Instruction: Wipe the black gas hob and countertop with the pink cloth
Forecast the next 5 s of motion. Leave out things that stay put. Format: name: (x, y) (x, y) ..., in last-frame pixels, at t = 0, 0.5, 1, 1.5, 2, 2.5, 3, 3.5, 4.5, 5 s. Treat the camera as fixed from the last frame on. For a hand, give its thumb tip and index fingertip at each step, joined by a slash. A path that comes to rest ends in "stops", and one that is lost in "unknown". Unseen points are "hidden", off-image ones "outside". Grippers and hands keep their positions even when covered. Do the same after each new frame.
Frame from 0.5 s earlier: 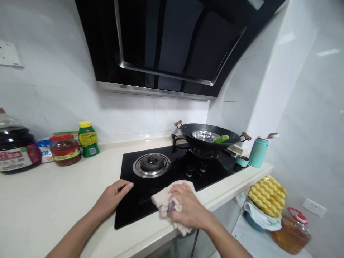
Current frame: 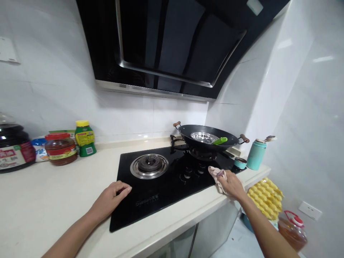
pink cloth: (218, 178) (212, 169) (197, 162) (176, 165) (152, 168) (126, 171) (151, 190) (172, 168) (171, 163) (163, 155)
left hand: (132, 188)/(132, 192) (134, 188)/(133, 192) (136, 189)/(135, 193) (135, 196)/(137, 195) (130, 196)/(138, 195) (114, 179)/(122, 174) (120, 180)/(125, 180) (123, 180)/(127, 183) (131, 188)/(135, 192) (136, 192)/(139, 194)
right hand: (220, 175)/(220, 177) (207, 164)/(206, 166) (194, 161)/(193, 161) unknown

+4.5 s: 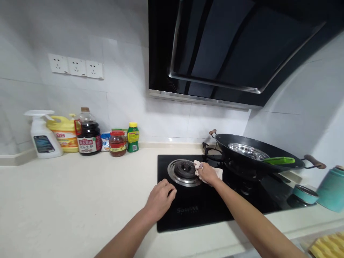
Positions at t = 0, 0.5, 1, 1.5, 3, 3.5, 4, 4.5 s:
pink cloth: (207, 171) (197, 161) (184, 163) (168, 165) (166, 226) (206, 184) (207, 182) (171, 226)
left hand: (174, 189)/(176, 194) (178, 195)/(180, 198) (178, 197)/(179, 198) (171, 181)/(173, 182) (167, 179)/(167, 184) (169, 181)/(169, 185) (170, 181)/(171, 185) (169, 186)/(168, 189)
right hand: (200, 168)/(201, 168) (186, 157)/(191, 157) unknown

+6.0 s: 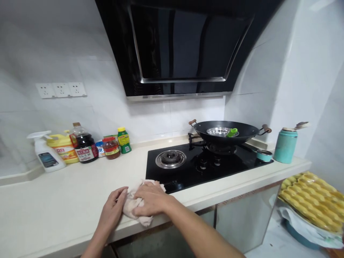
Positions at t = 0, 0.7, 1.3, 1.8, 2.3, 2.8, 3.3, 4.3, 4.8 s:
pink cloth: (141, 202) (208, 186) (199, 190) (163, 212) (208, 179) (210, 163) (210, 158) (153, 190) (206, 192)
left hand: (126, 191)/(128, 190) (133, 193)/(134, 193) (135, 195)/(137, 194) (133, 194)/(135, 194) stops
right hand: (131, 218)/(132, 202) (210, 188)/(207, 183) (198, 193)/(198, 185) (163, 221)/(163, 208) (208, 178)/(210, 176) (211, 157)/(213, 163) (210, 149)/(212, 153) (146, 199)/(148, 193) (201, 192)/(203, 192)

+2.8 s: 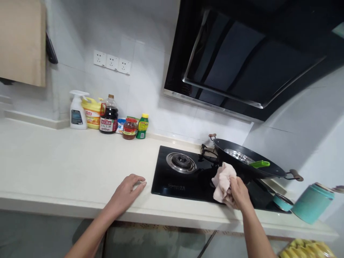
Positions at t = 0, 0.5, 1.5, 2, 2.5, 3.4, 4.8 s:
pink cloth: (225, 183) (223, 177) (162, 185) (214, 210) (197, 207) (179, 213) (55, 205)
left hand: (145, 182)/(145, 183) (145, 183)/(146, 183) (146, 183)/(144, 185) (146, 182)/(145, 183) (147, 183)/(146, 183) (194, 243)/(195, 208) (57, 224)/(72, 193)
right hand: (229, 177)/(228, 184) (226, 168)/(225, 173) (154, 191)/(156, 185) (208, 208)/(210, 209) (186, 206)/(190, 205) (205, 195)/(201, 195) (204, 198)/(202, 198)

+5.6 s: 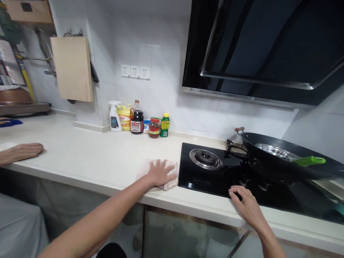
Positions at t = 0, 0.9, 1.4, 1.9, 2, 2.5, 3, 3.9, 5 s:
pink cloth: (160, 176) (136, 162) (166, 143) (173, 150) (171, 156) (144, 167) (159, 152) (171, 185) hidden
left hand: (176, 177)/(174, 167) (150, 163)/(148, 155) (175, 141)/(173, 139) (183, 150)/(181, 146) (183, 157)/(181, 151) (156, 171)/(156, 160) (169, 151)/(167, 148) (182, 187)/(187, 182) unknown

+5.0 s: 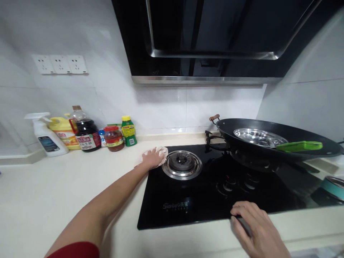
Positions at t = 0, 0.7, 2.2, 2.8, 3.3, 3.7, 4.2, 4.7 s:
pink cloth: hidden (179, 206) (166, 149) (159, 173) (195, 241) (207, 256) outside outside

